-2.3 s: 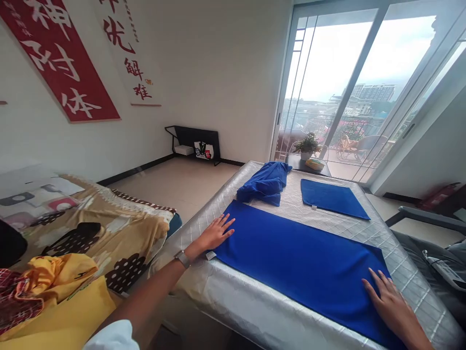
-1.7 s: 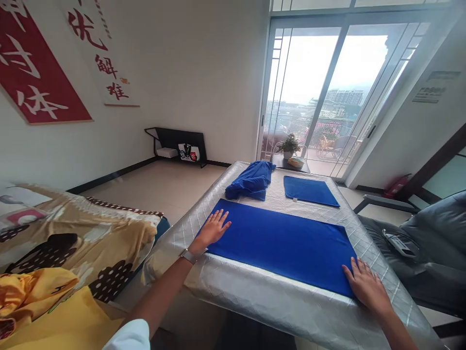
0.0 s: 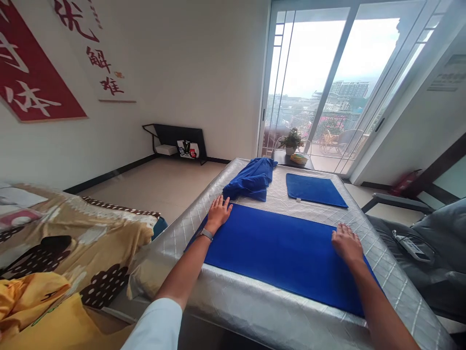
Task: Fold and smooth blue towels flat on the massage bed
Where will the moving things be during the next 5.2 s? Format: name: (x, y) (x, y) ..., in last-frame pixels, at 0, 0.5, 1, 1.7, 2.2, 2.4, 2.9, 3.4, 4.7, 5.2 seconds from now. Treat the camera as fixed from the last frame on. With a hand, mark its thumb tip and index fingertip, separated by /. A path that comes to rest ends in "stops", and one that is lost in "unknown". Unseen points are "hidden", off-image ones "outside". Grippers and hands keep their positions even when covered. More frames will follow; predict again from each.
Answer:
left hand: (234, 206)/(230, 199) (282, 224)/(279, 214) (227, 207)/(223, 200) (238, 207)/(235, 199) (284, 224)/(281, 215) (283, 224)/(280, 215) (247, 212)/(243, 204) (225, 207)/(220, 200) (248, 212)/(244, 204) (229, 207)/(225, 200)
right hand: (333, 231)/(337, 225) (279, 225)/(280, 215) (338, 237)/(343, 231) (331, 235)/(334, 226) (281, 224)/(282, 215) (280, 225)/(281, 216) (321, 234)/(325, 225) (346, 239)/(351, 233) (324, 233)/(328, 225) (344, 236)/(348, 231)

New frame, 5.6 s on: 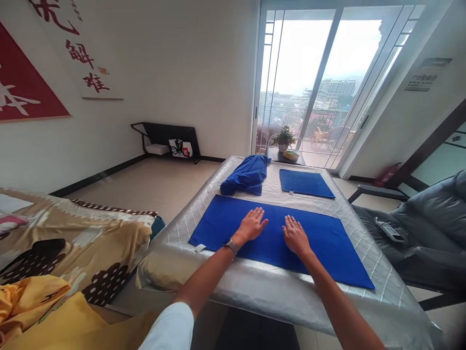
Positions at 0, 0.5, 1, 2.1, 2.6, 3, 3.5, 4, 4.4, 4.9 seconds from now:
left hand: (263, 220)/(262, 211) (236, 224)/(233, 214) (218, 223)/(215, 213) (249, 237)/(247, 224) (209, 230)/(204, 218) (258, 216)/(254, 207) (260, 213)/(256, 205) (224, 203)/(217, 196) stops
right hand: (286, 228)/(286, 219) (308, 240)/(314, 230) (336, 247)/(344, 240) (291, 247)/(295, 234) (344, 259)/(348, 248) (291, 222)/(293, 214) (293, 220)/(295, 212) (328, 225)/(332, 219) (331, 224)/(335, 219) (273, 214)/(276, 207)

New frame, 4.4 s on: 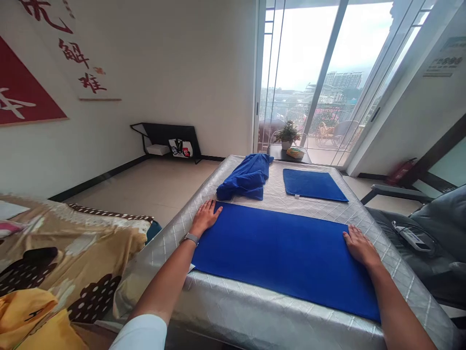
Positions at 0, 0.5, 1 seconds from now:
right hand: (346, 233)/(350, 226) (278, 222)/(281, 213) (330, 231)/(333, 222)

